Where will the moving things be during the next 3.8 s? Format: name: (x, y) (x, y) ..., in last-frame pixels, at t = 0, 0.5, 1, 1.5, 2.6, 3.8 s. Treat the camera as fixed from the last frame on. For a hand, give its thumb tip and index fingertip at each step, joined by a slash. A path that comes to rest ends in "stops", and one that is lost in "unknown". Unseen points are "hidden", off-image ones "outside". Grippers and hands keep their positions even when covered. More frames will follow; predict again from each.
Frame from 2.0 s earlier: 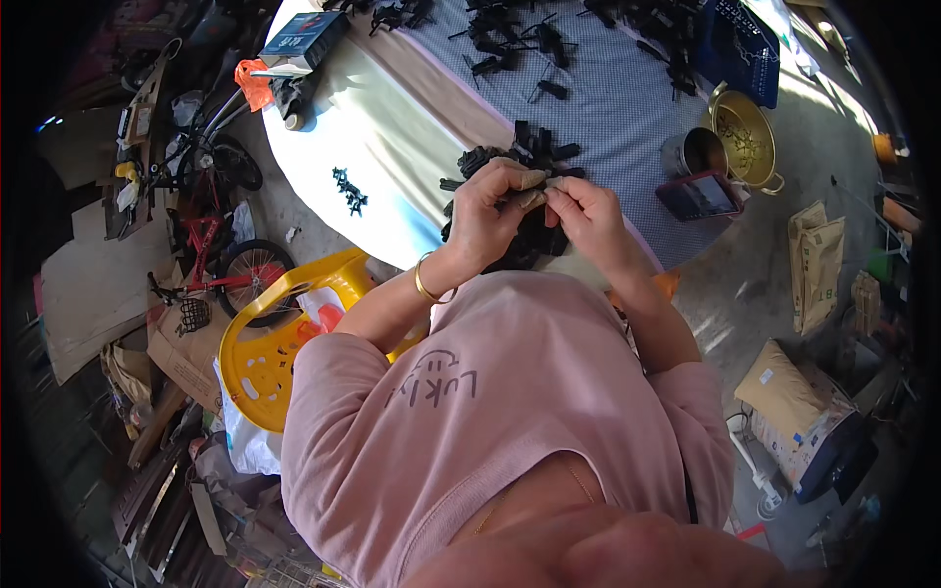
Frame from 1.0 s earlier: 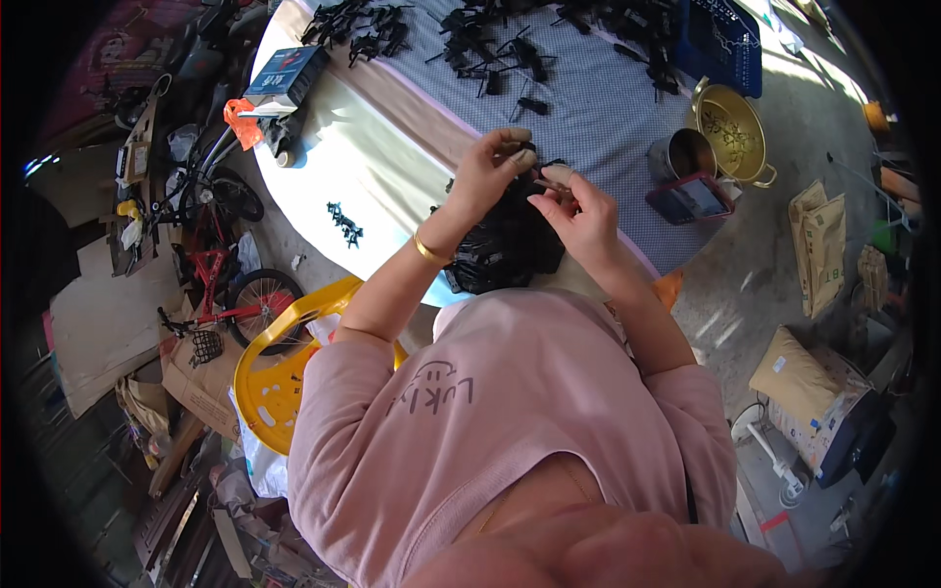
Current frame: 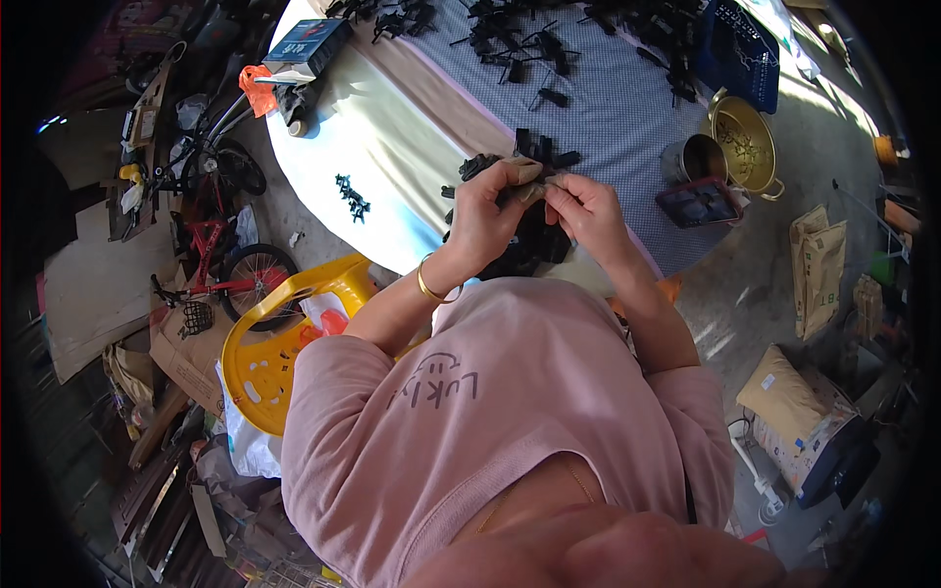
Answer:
small black plastic part: (535, 181) (541, 165) (536, 182) (532, 193) (522, 203) hidden
left hand: (531, 192)/(530, 169) (533, 177)/(529, 142) (533, 197)/(526, 170) (514, 185)/(534, 167) (531, 207)/(532, 190) (571, 174)/(577, 143)
right hand: (547, 190)/(539, 194) (560, 194)/(561, 182) (552, 189)/(545, 191) (554, 213)/(562, 195) (538, 201)/(529, 205) (572, 184)/(586, 171)

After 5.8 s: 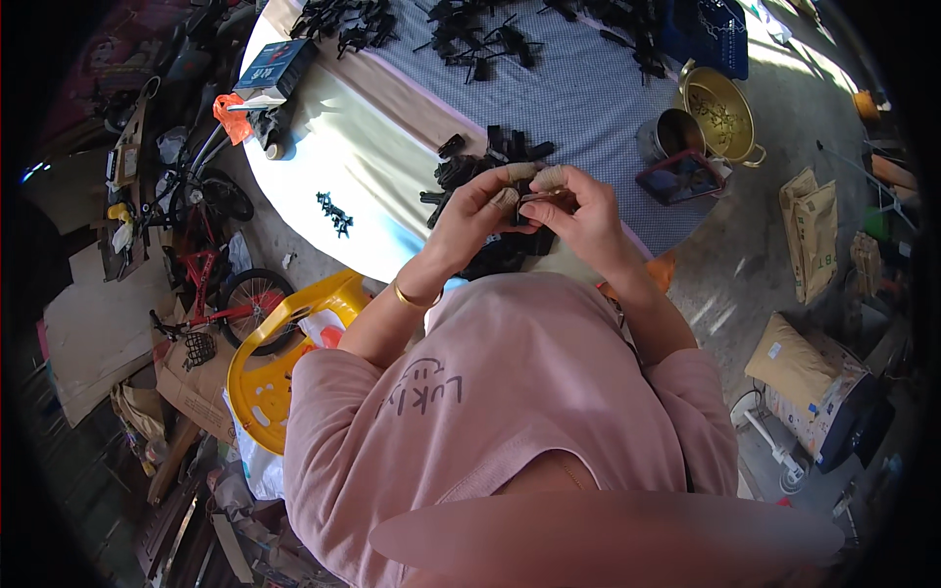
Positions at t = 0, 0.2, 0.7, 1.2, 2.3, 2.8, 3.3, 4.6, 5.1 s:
small black plastic part: (522, 201) (521, 195) (504, 188) (495, 177) hidden hidden hidden hidden hidden
small black plastic part: hidden hidden hidden hidden (515, 145) (517, 180) (507, 175) (523, 205) (511, 187)
left hand: (512, 191)/(526, 170) (527, 218)/(529, 174) (515, 202)/(508, 175) (497, 179)/(497, 163) (506, 160)/(507, 133) (524, 204)/(525, 157) (515, 190)/(511, 159) (513, 223)/(518, 205) (509, 196)/(505, 165)
right hand: (529, 205)/(537, 188) (524, 197)/(530, 191) (524, 199)/(517, 206) (524, 184)/(517, 187) (518, 177)/(521, 159) (529, 183)/(525, 180) (526, 185)/(518, 188) (534, 202)/(525, 187) (532, 187)/(524, 186)

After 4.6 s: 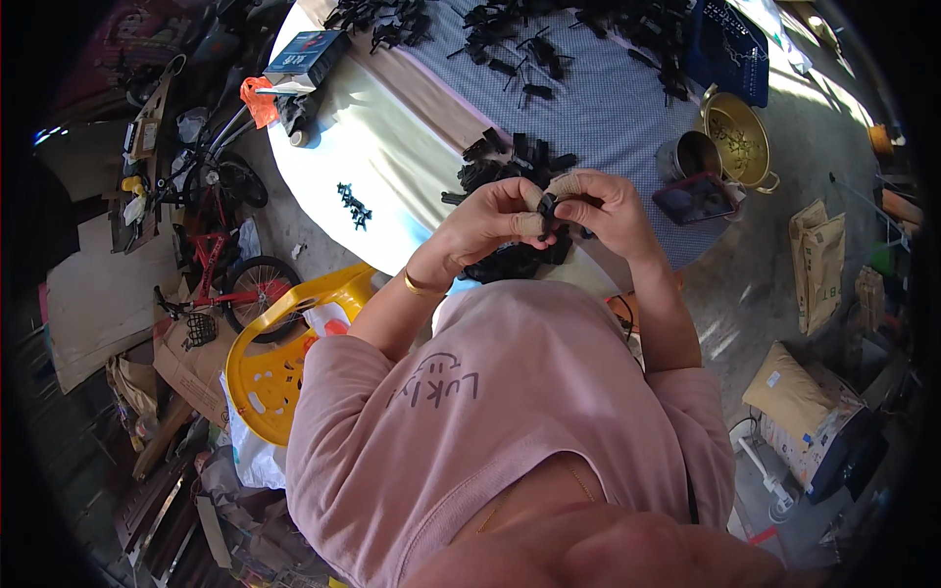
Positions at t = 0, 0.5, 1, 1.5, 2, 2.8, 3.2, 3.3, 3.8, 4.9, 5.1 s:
small black plastic part: (547, 210) (537, 192) (523, 179) hidden hidden hidden hidden hidden hidden hidden hidden
small black plastic part: (537, 91) (537, 91) (537, 91) (535, 79) (548, 154) (539, 182) (542, 188) (523, 157) (549, 190) hidden hidden
left hand: (536, 227)/(542, 210) (534, 201)/(532, 171) (523, 198)/(529, 172) (541, 98)/(554, 81) (558, 165)/(557, 138) (549, 193)/(542, 174) (546, 190)/(541, 171) (524, 166)/(526, 147) (549, 207)/(557, 177) (509, 115)/(517, 103) (502, 78)/(513, 69)
right hand: (559, 208)/(550, 193) (557, 194)/(549, 193) (552, 189)/(545, 191) (557, 200)/(555, 192) (566, 175)/(576, 164) (559, 187)/(554, 195) (559, 192)/(551, 200) (560, 193)/(559, 188) (545, 200)/(560, 183) (563, 191)/(556, 185) (554, 202)/(552, 193)

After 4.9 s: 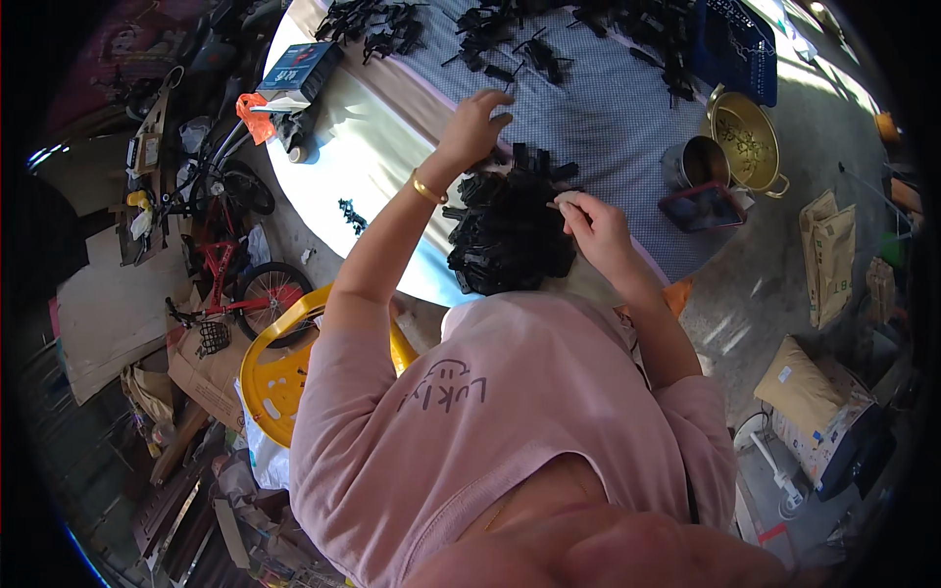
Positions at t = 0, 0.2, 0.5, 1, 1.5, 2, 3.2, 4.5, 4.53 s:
small black plastic part: (500, 73) (500, 69) (549, 142) (545, 186) (532, 195) (538, 206) (567, 231) hidden hidden
left hand: (506, 125)/(513, 112) (498, 85)/(509, 73) (536, 141)/(547, 127) (552, 207)/(546, 160) (542, 206)/(537, 167) (543, 218)/(543, 187) (553, 241)/(556, 220) (543, 195)/(555, 173) (541, 186)/(554, 166)
right hand: (563, 206)/(556, 200) (554, 219)/(552, 209) (577, 200)/(586, 176) (556, 195)/(559, 187) (560, 202)/(548, 203) (553, 213)/(545, 214) (568, 229)/(563, 209) (582, 203)/(575, 200) (587, 203)/(580, 199)

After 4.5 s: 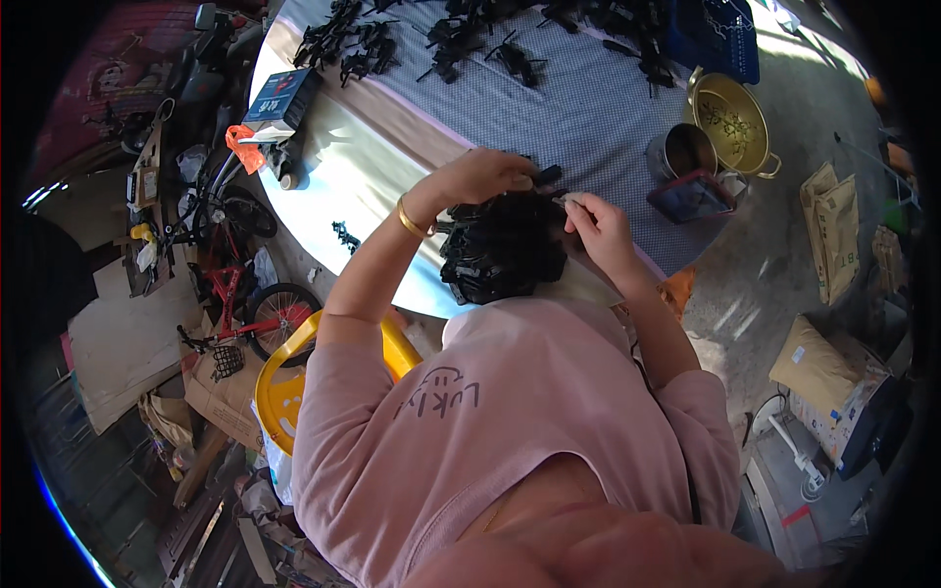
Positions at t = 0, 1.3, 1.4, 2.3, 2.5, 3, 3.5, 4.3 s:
small black plastic part: hidden (542, 235) (547, 245) (531, 278) (530, 267) (518, 254) (498, 220) (520, 244)
left hand: (523, 193)/(535, 171) (533, 246)/(553, 226) (514, 241)/(542, 211) (522, 298)/(521, 274) (521, 269)/(512, 252) (520, 264)/(514, 237) (493, 228)/(495, 202) (529, 263)/(526, 229)
right hand: (570, 206)/(563, 202) (547, 235)/(544, 223) (553, 235)/(551, 224) (540, 270)/(531, 263) (548, 259)/(540, 259) (535, 261)/(532, 259) (540, 252)/(538, 246) (545, 250)/(537, 250)

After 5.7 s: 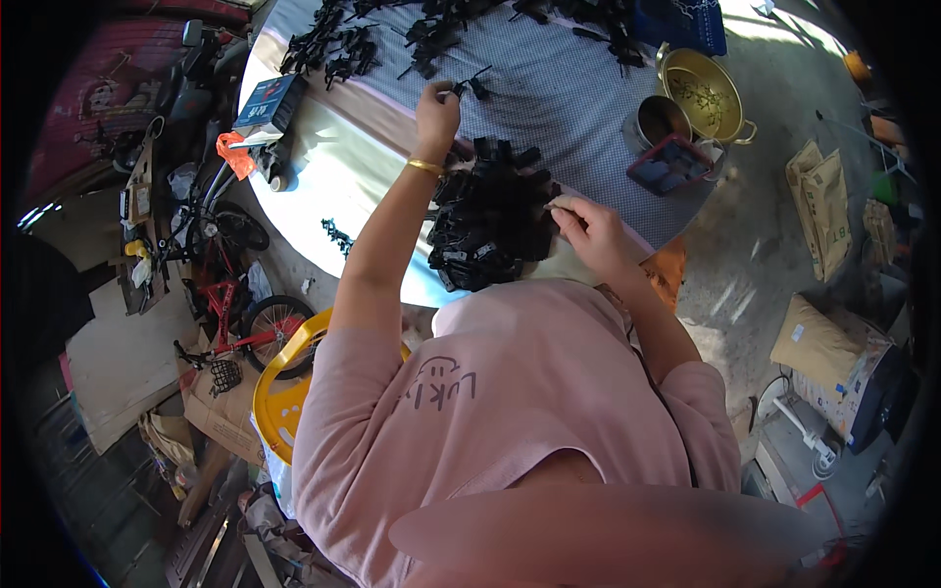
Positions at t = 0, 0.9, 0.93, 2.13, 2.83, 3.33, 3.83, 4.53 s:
small black plastic part: (472, 88) (479, 88) (478, 88) (466, 256) (451, 275) (517, 289) (473, 261) hidden
left hand: (454, 95)/(447, 90) (488, 98)/(492, 88) (484, 98)/(488, 88) (492, 250)/(483, 218) (468, 260)/(467, 240) (521, 283)/(522, 244) (495, 261)/(491, 226) (444, 221)/(443, 166)
right hand: (553, 217)/(554, 209) (572, 207)/(572, 197) (572, 207)/(572, 196) (508, 242)/(501, 239) (491, 263)/(488, 258) (522, 278)/(527, 259) (505, 255)/(497, 253) (542, 185)/(546, 178)

